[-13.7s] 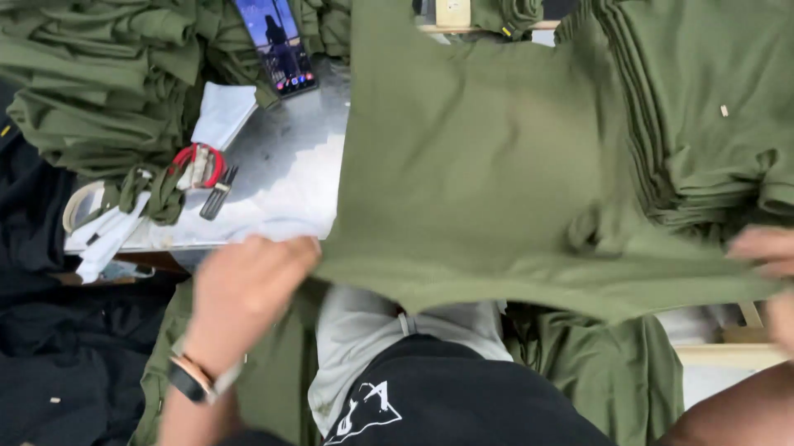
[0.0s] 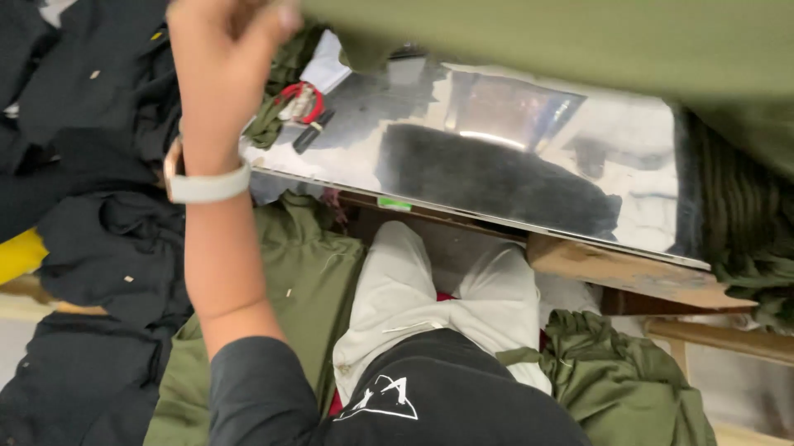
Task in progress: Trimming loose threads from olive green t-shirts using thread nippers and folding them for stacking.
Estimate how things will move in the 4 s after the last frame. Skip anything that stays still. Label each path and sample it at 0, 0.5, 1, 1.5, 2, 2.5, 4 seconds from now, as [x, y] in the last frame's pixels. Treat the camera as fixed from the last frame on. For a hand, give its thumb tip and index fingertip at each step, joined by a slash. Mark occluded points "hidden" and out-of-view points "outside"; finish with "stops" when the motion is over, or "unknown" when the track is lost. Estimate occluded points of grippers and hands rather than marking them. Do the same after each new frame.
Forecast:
olive green t-shirt: [571, 43] [522, 106] [489, 149] [500, 177] [500, 167] [504, 155] [500, 170]
left hand: [290, 10]/[239, 38] [419, 243]/[452, 236] [588, 322]/[607, 316] [432, 162]/[437, 129] [445, 48]/[446, 54] [434, 57]/[422, 86] [320, 110]/[307, 101]

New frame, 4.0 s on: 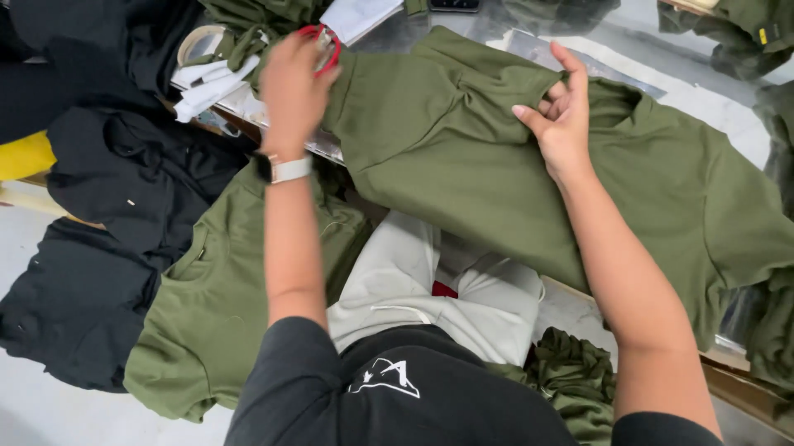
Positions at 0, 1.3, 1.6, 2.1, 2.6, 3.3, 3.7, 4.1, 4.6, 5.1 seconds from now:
olive green t-shirt: [533, 186] [548, 183] [535, 176] [517, 160] [519, 162] [530, 177] [539, 168] [537, 166] [537, 172] [542, 180]
black thread nippers: hidden [511, 54] [482, 39] outside outside [448, 17] [513, 33] [499, 10] [556, 44] [580, 82]
left hand: [336, 69]/[323, 55] [519, 66]/[493, 53] [480, 48]/[461, 59] [434, 2]/[431, 21] outside/[434, 6] [477, 24]/[437, 36] [505, 67]/[508, 34] [505, 47]/[496, 22] [557, 61]/[556, 49] [579, 98]/[580, 90]
right hand: [514, 107]/[556, 49] [520, 104]/[557, 49] [523, 105]/[566, 45] [526, 110]/[567, 52] [545, 96]/[571, 50] [665, 117]/[655, 102] [643, 97]/[653, 95] [664, 94]/[665, 88] [630, 104]/[649, 78] [592, 108]/[610, 81]

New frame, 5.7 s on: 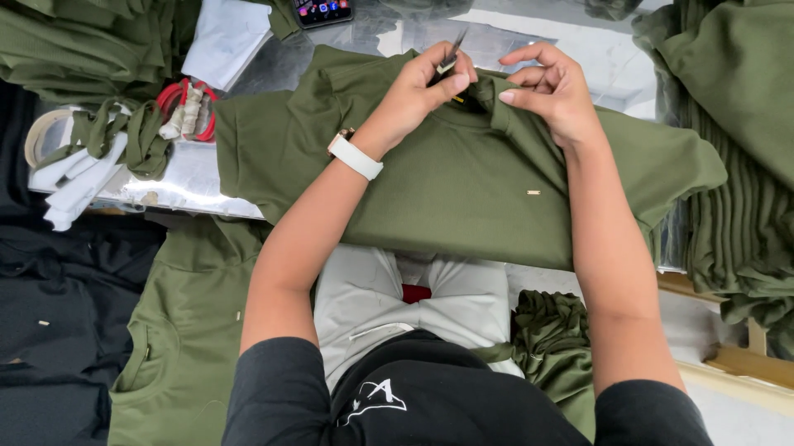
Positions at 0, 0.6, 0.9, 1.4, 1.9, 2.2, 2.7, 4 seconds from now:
black thread nippers: [448, 59] [471, 75] [452, 64] [472, 86] [472, 87] [468, 91] [470, 90] [438, 42]
left hand: [467, 76]/[461, 81] [485, 82]/[476, 89] [470, 79]/[457, 62] [478, 90]/[454, 83] [477, 88]/[453, 86] [479, 97]/[453, 91] [477, 96]/[456, 92] [442, 50]/[427, 61]
right hand: [502, 95]/[506, 64] [502, 91]/[497, 72] [514, 79]/[499, 61] [512, 84]/[499, 57] [512, 89]/[502, 58] [513, 89]/[504, 58] [514, 88]/[504, 58] [542, 56]/[552, 31]

